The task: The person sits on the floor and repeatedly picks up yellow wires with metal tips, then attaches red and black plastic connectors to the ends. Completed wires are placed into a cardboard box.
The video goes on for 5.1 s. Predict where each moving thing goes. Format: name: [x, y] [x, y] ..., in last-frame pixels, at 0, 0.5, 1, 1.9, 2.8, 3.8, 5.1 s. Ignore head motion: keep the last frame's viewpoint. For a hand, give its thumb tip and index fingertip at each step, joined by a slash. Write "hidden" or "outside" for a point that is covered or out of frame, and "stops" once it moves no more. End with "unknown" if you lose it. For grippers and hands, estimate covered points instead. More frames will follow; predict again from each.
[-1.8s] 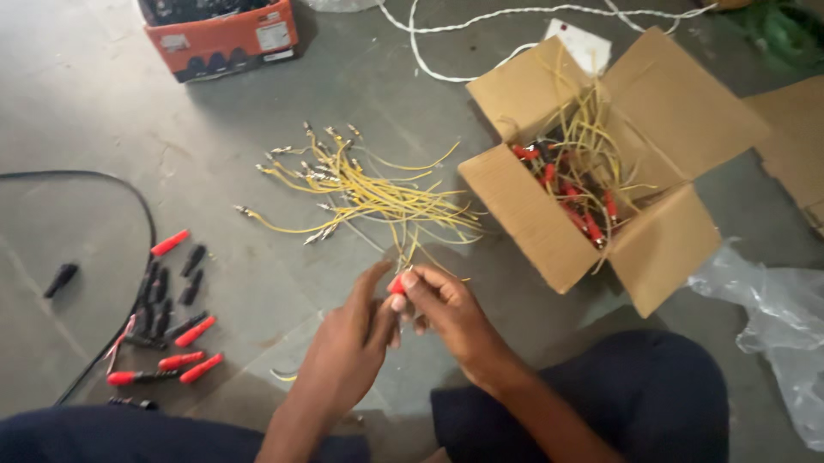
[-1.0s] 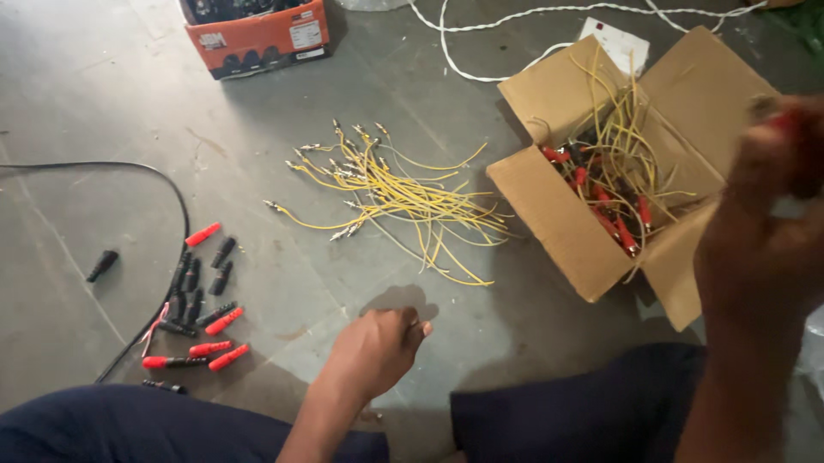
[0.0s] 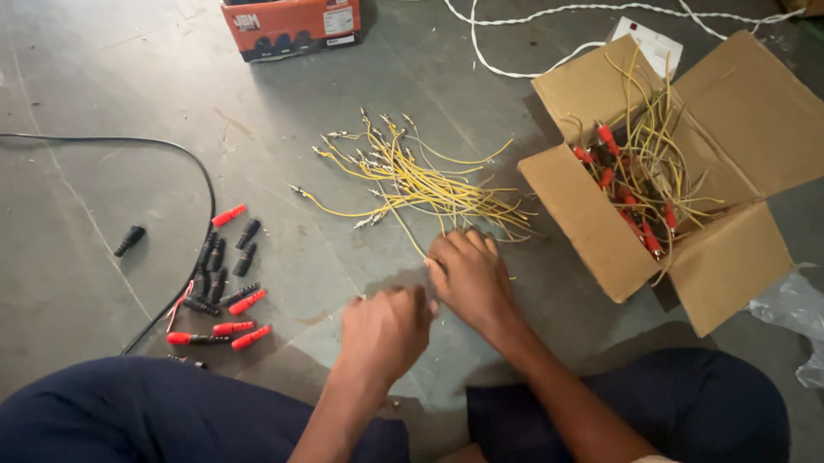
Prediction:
yellow wire with metal tip: [412, 238] [372, 324] [423, 278] [443, 281] [471, 307] [529, 253] [511, 250]
red plastic connector: [247, 301] [247, 301] [247, 301] [247, 301] [255, 293] [423, 275] [426, 267]
left hand: [433, 308]/[415, 309] [352, 232]/[369, 230] [412, 256]/[425, 246] [414, 249]/[416, 253] [235, 286]/[224, 279] [406, 276]/[407, 272] [416, 270]/[416, 252]
right hand: [428, 261]/[435, 254] [421, 396]/[424, 386] [420, 286]/[416, 285] [440, 282]/[428, 295] [447, 283]/[433, 297] [612, 212]/[593, 212] [568, 220]/[554, 223]

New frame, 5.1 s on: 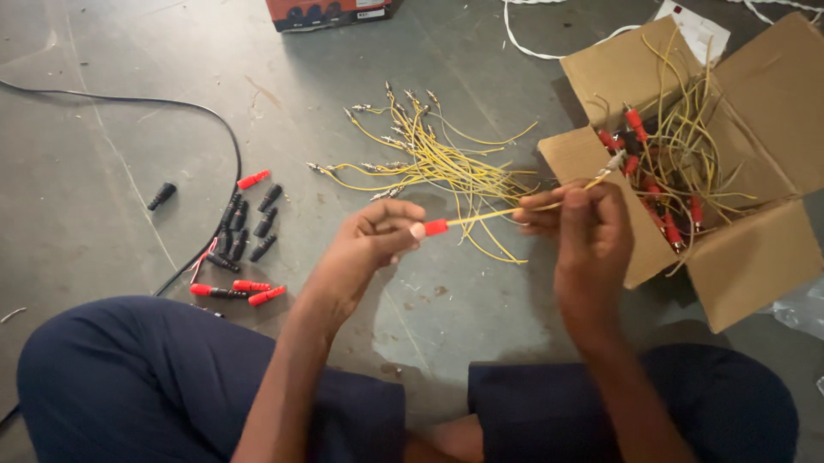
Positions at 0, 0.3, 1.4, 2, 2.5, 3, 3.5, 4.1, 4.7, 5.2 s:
yellow wire with metal tip: [512, 211] [464, 247] [450, 244] [439, 243] [351, 250] [352, 271] [361, 254] [351, 273] [619, 118] [634, 147]
red plastic connector: [433, 229] [458, 252] [456, 242] [447, 240] [449, 249] [455, 254] [456, 253] [453, 254] [693, 156] [668, 193]
left hand: [423, 232]/[425, 216] [446, 255]/[455, 239] [451, 250]/[463, 239] [451, 249]/[454, 233] [440, 261]/[450, 244] [442, 263]/[452, 248] [445, 263]/[455, 246] [443, 263]/[450, 250] [407, 232]/[381, 173] [272, 293]/[262, 283]
right hand: [577, 189]/[564, 193] [503, 215]/[487, 224] [484, 230]/[479, 225] [470, 243]/[465, 226] [471, 252]/[465, 240] [470, 235]/[473, 279] [469, 235]/[474, 279] [468, 242]/[475, 272] [726, 175]/[702, 189] [731, 202]/[746, 217]

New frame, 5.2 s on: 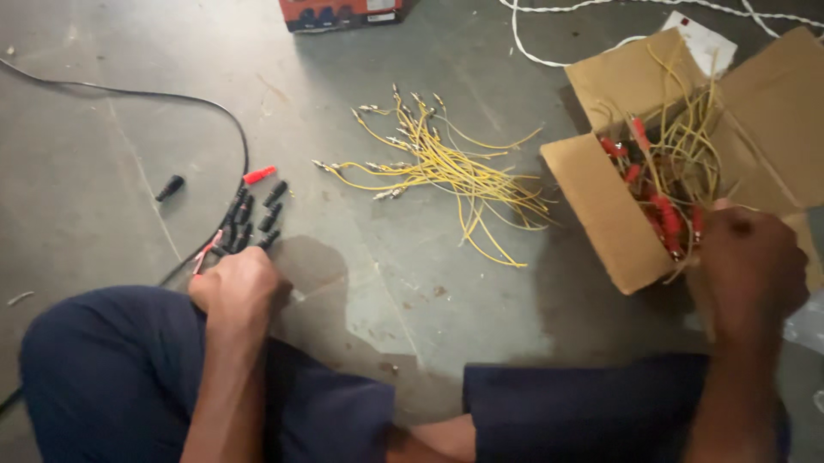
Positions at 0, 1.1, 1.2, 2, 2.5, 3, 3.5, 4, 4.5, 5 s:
yellow wire with metal tip: hidden [450, 236] [457, 242] [511, 251] [532, 226] [513, 220] [503, 222] [492, 224] [501, 251] [518, 290]
red plastic connector: hidden [318, 259] [337, 246] [479, 300] [430, 253] [428, 229] [444, 231] [458, 248] [516, 222] [491, 226]
left hand: [269, 288]/[260, 278] [318, 259]/[309, 257] [337, 257]/[325, 251] [479, 318]/[478, 310] [436, 263]/[423, 246] [418, 231]/[418, 213] [431, 229]/[426, 225] [451, 240]/[456, 239] [462, 292]/[458, 297] [460, 288]/[454, 276]
right hand: [723, 217]/[737, 232] [458, 267]/[447, 262] [469, 267]/[456, 266] [526, 252]/[498, 259] [560, 243]/[529, 251] [512, 231]/[508, 225] [503, 228]/[499, 224] [484, 234]/[467, 237] [533, 211]/[517, 211] [498, 226]/[486, 236]

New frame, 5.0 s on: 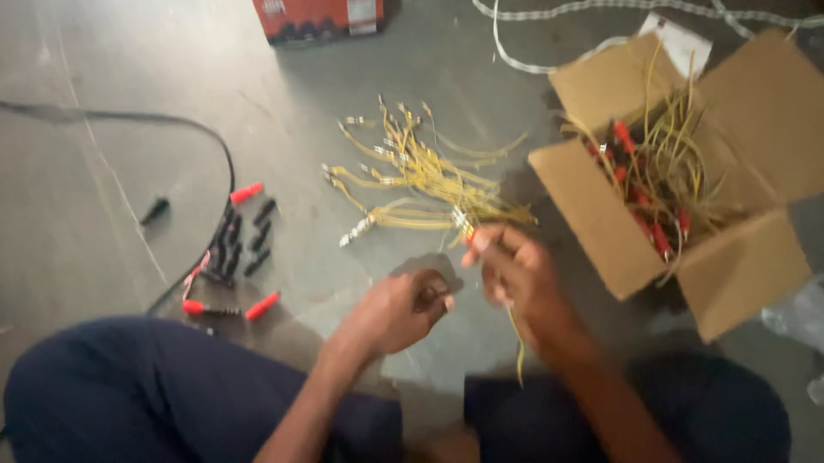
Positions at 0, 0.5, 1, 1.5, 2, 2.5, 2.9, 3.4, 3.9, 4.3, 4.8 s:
yellow wire with metal tip: [507, 302] [502, 312] [491, 310] [475, 294] [487, 294] [485, 289] [484, 284] [486, 284] [491, 292] [490, 293] [484, 306]
red plastic connector: [474, 242] [458, 271] [453, 278] [457, 283] [459, 280] [458, 273] [458, 268] [447, 257] [447, 257] [455, 262] [449, 259]
left hand: [450, 302]/[444, 291] [437, 257]/[435, 261] [439, 260]/[434, 270] [447, 269]/[438, 280] [444, 263]/[431, 276] [444, 263]/[438, 270] [436, 252]/[440, 252] [431, 248]/[440, 242] [430, 248]/[440, 241] [433, 250]/[444, 243] [428, 246]/[438, 239]
right hand: [484, 239]/[472, 250] [458, 278]/[447, 276] [460, 277]/[449, 288] [444, 291]/[459, 245] [409, 413]/[407, 363] [453, 327]/[468, 271] [455, 282]/[461, 251] [456, 269]/[460, 268] [459, 268]/[462, 269] [456, 272]/[456, 273] [452, 271]/[453, 265]

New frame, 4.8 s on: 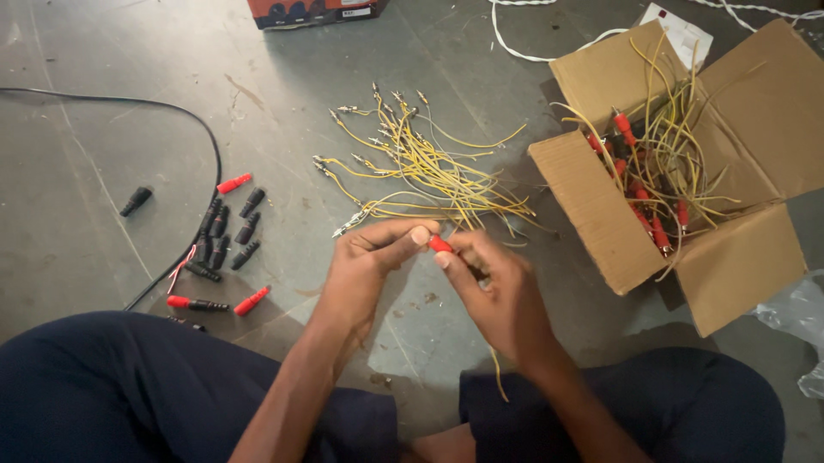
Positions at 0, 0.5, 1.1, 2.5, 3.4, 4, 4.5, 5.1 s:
yellow wire with metal tip: [479, 296] [478, 324] [477, 343] [709, 138] [686, 217] stops
red plastic connector: [443, 247] [446, 255] [441, 255] [686, 91] [640, 138] stops
yellow wire with metal tip: hidden hidden [420, 218] [422, 200] [403, 246] [402, 243] [411, 264] [428, 282]
left hand: [422, 234]/[432, 227] [427, 240]/[442, 238] [424, 236]/[436, 234] [371, 202]/[390, 213] [388, 227]/[370, 238] [359, 227]/[334, 217] [348, 253]/[343, 237] [357, 257]/[350, 248]
right hand: [448, 260]/[448, 254] [461, 240]/[454, 283] [455, 239]/[443, 285] [704, 149]/[742, 116] [414, 254]/[415, 242] [405, 273]/[404, 242] [414, 274]/[408, 244] [418, 277]/[415, 275]

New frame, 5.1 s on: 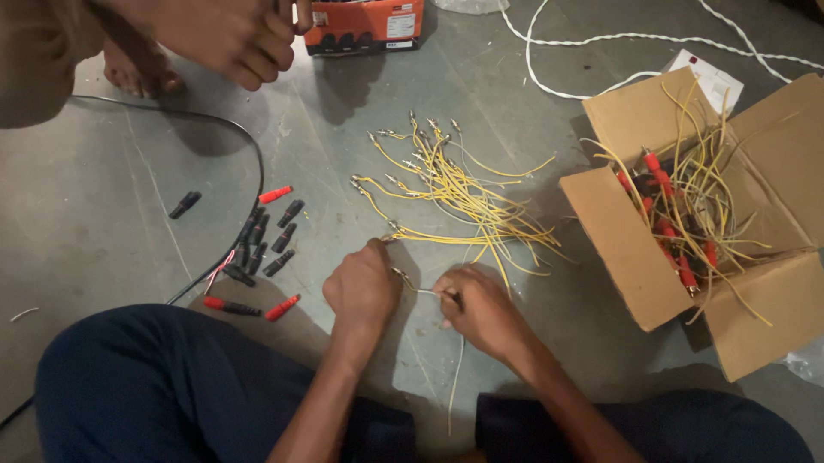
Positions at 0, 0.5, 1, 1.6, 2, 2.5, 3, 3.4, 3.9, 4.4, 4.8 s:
yellow wire with metal tip: [453, 302] [454, 313] [476, 322] [506, 257] [511, 258] [513, 257] [538, 234] [543, 240] [530, 254] [506, 260] [463, 265]
black plastic connector: [283, 238] hidden hidden [398, 235] [389, 240] [403, 246] [457, 256] [459, 254] [484, 273] [479, 266] [490, 258]
left hand: [386, 273]/[380, 264] [306, 249]/[285, 246] [332, 259]/[326, 249] [383, 231]/[387, 215] [371, 230]/[380, 219] [387, 243]/[395, 223] [444, 255]/[439, 233] [451, 260]/[443, 230] [466, 287]/[480, 264] [463, 276]/[470, 259] [474, 268]/[473, 254]
right hand: [443, 297]/[441, 295] [425, 303]/[434, 296] [439, 290]/[436, 282] [558, 226]/[553, 215] [567, 228]/[555, 216] [560, 228]/[547, 218] [571, 225]/[567, 221] [575, 229]/[570, 223] [556, 238]/[551, 239] [520, 253]/[520, 250] [540, 236]/[517, 241]

